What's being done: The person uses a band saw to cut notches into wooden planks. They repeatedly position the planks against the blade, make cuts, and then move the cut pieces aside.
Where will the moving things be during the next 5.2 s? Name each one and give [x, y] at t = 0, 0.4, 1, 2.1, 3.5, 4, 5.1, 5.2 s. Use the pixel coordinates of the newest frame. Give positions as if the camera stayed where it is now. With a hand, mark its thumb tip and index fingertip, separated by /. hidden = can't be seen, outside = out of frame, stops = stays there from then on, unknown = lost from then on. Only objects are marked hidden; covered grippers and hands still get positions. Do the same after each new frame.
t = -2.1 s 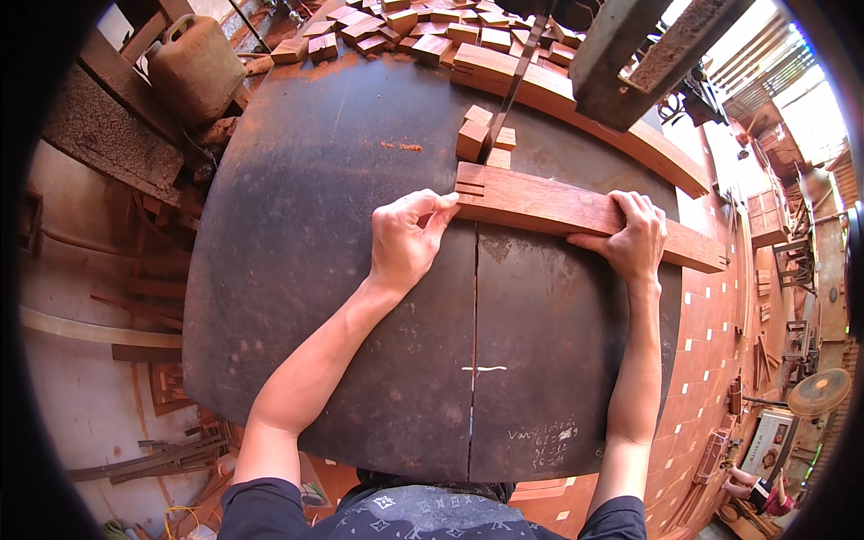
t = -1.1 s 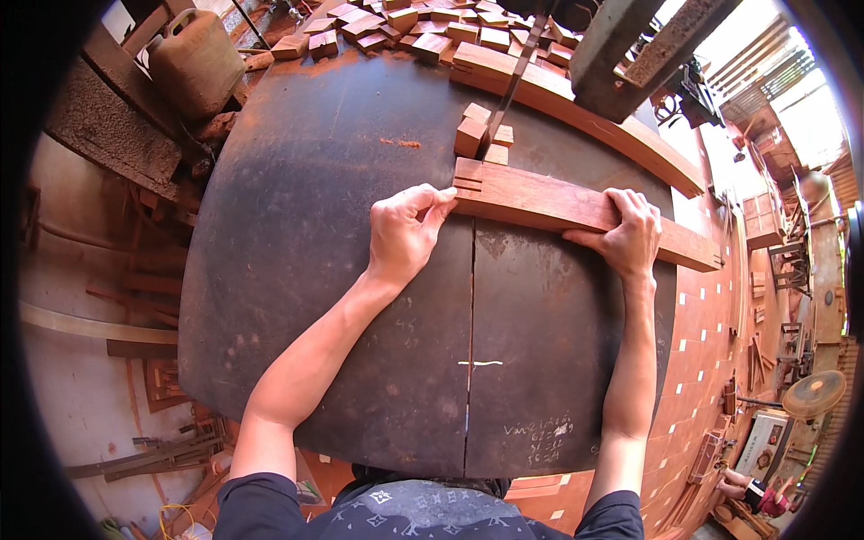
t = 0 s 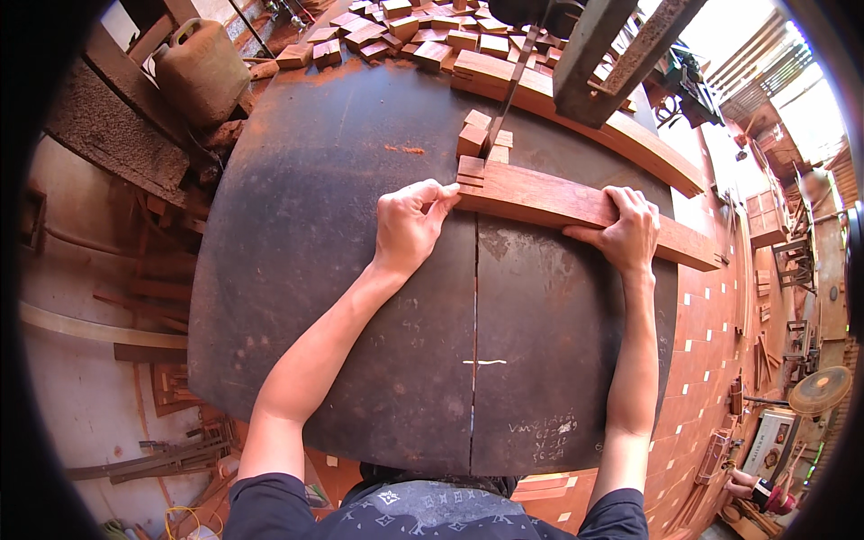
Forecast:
reddish wooden plank with slotted ends: [581, 205] [580, 203] [580, 201] [587, 199] [598, 204] [598, 199] stops
left hand: [454, 195]/[449, 194] [453, 194]/[447, 193] [455, 189]/[451, 189] [456, 190]/[451, 188] [463, 310]/[453, 302] [463, 304]/[454, 296] stops
right hand: [566, 231]/[607, 197] [566, 228]/[607, 195] [565, 225]/[605, 193] [565, 221]/[605, 188] [584, 224]/[619, 192] [582, 220]/[619, 188] stops

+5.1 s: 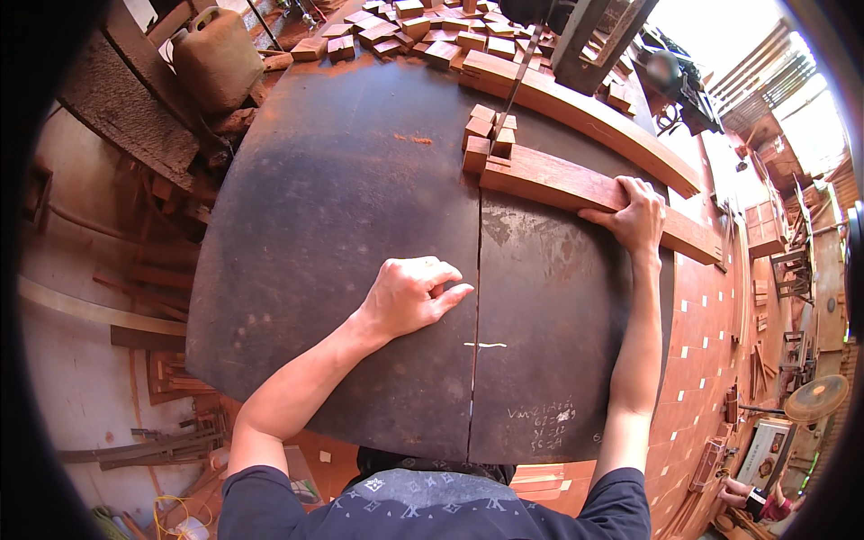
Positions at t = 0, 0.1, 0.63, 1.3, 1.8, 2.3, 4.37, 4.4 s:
reddish wooden plank with slotted ends: [597, 193] [596, 192] [600, 195] [532, 287] [390, 228] [353, 185] [360, 162] [361, 163]
left hand: [465, 288]/[456, 279] [463, 288]/[453, 279] [457, 291]/[448, 283] [476, 312]/[495, 253] [364, 258]/[376, 189] [360, 209]/[348, 167] unknown
right hand: [582, 212]/[618, 183] [581, 211]/[617, 182] [578, 209]/[616, 182] [506, 311]/[538, 259] [547, 290]/[556, 284] [502, 239]/[506, 233] [500, 217]/[504, 211] [500, 217]/[504, 211]

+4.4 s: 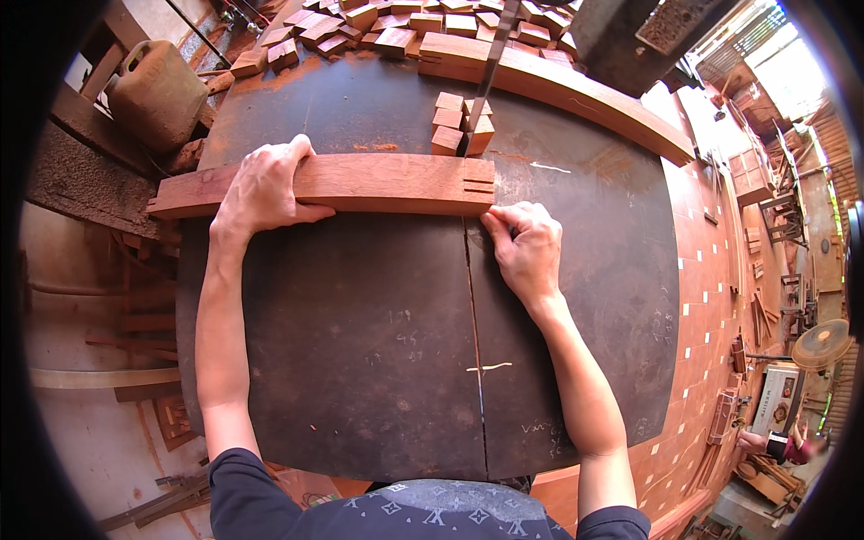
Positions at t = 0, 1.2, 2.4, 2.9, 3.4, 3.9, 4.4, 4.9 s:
reddish wooden plank with slotted ends: [321, 182] [320, 180] [319, 175] [322, 170] [321, 168] [321, 165] [322, 174] [320, 177]
right hand: [485, 218]/[489, 210] [486, 215]/[489, 208] [486, 209]/[490, 202] [486, 206]/[490, 198] [486, 200]/[490, 194] [486, 198]/[490, 192] [484, 211]/[488, 204] [485, 212]/[488, 204]

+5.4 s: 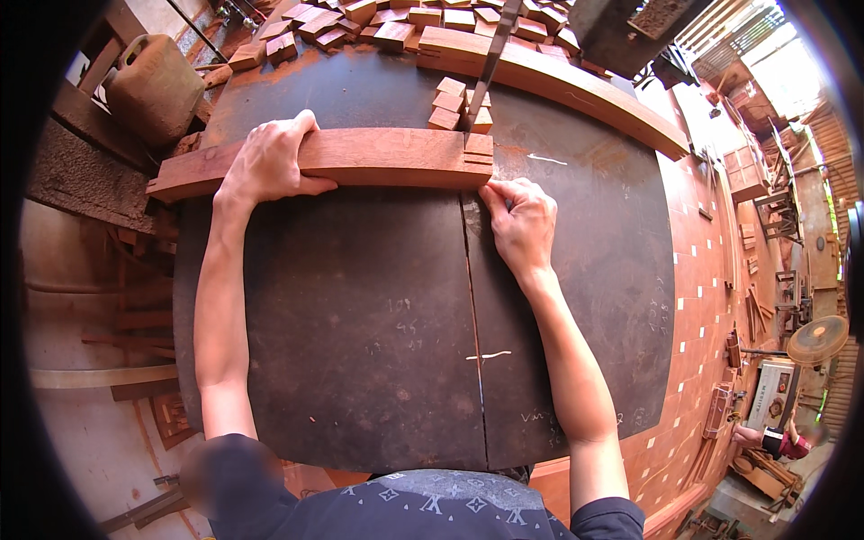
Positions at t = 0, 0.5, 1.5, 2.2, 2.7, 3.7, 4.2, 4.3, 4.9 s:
reddish wooden plank with slotted ends: [321, 157] [322, 154] [302, 157] [304, 151] [305, 150] [304, 144] [302, 145] [300, 145] [327, 281]
left hand: [327, 180]/[310, 135] [326, 178]/[309, 132] [308, 180]/[292, 134] [307, 175]/[291, 130] [309, 175]/[293, 129] [309, 171]/[294, 126] [308, 171]/[292, 127] [309, 170]/[293, 126] [347, 308]/[319, 261]
right hand: [483, 190]/[487, 184] [483, 188]/[487, 184] [460, 192]/[477, 191] [458, 184]/[479, 188] [459, 183]/[479, 188] [459, 179]/[480, 187] [459, 178]/[479, 187] [458, 177]/[480, 185] [487, 312]/[495, 285]

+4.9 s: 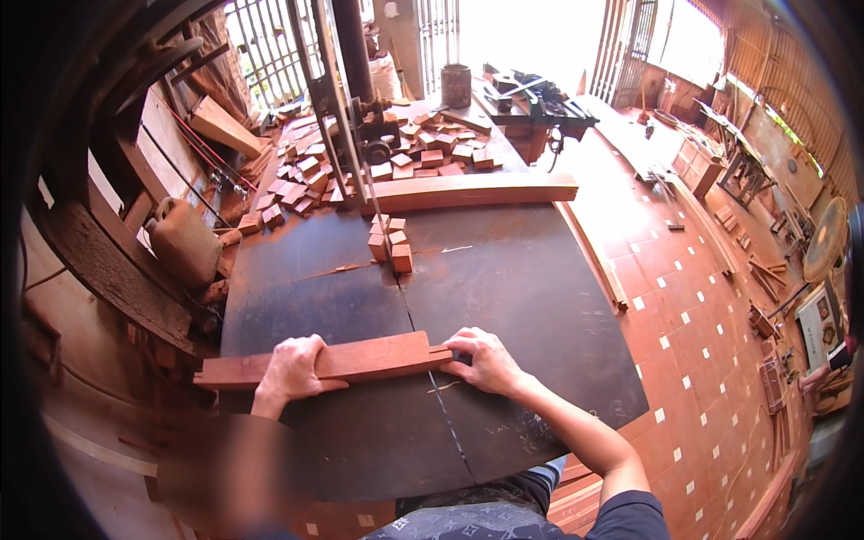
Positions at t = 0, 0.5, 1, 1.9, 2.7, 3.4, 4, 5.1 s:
reddish wooden plank with slotted ends: [327, 363] [452, 406] [611, 449] [583, 503] hidden hidden hidden hidden
orange-brown wooden plank with slotted ends: [473, 192] [473, 192] [473, 192] [473, 192] [473, 192] [470, 187] [540, 209] [524, 224]
left hand: [345, 384]/[321, 353] [489, 432]/[457, 394] [614, 460]/[651, 447] [596, 426]/[615, 417] [601, 466]/[617, 452] [494, 440]/[490, 422] [494, 438]/[495, 416] [485, 450]/[492, 423]
right hand: [444, 366]/[444, 346] [532, 436]/[548, 387] [576, 496]/[607, 490] [542, 517]/[540, 530] [644, 471]/[648, 471] [487, 203]/[485, 168] [558, 228]/[561, 197] [520, 236]/[524, 208]

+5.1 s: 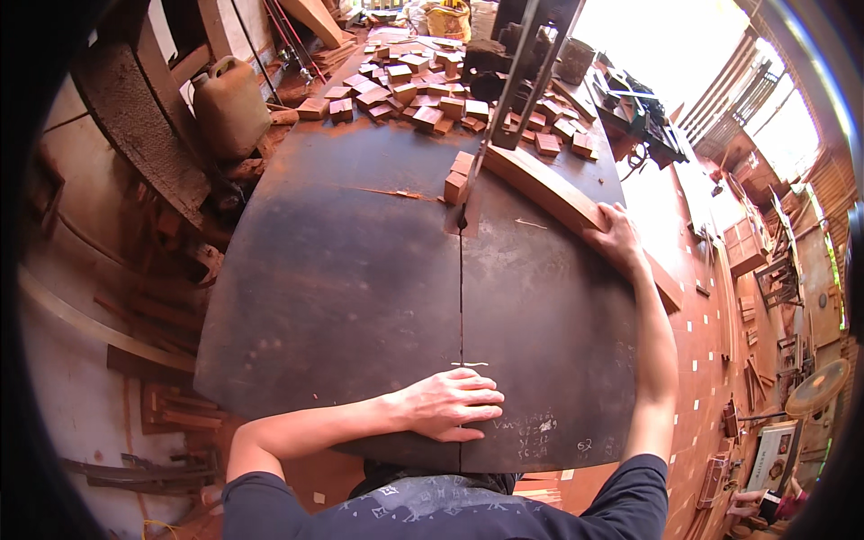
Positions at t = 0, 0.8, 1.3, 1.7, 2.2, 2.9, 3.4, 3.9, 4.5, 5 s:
orange-brown wooden plank with slotted ends: [594, 223] [575, 327] [540, 326] [548, 285] [552, 251] [550, 241] [548, 237] stops
left hand: [478, 435]/[496, 410] [452, 401]/[444, 328] [411, 355]/[407, 343] [420, 281]/[418, 275] [432, 250]/[430, 246] [435, 241]/[431, 240] [436, 238]/[433, 238] stops
right hand: [586, 232]/[600, 207] [606, 312]/[592, 319] [548, 347]/[586, 316] [543, 310]/[574, 271] [544, 274]/[578, 243] [544, 264]/[579, 236] stops

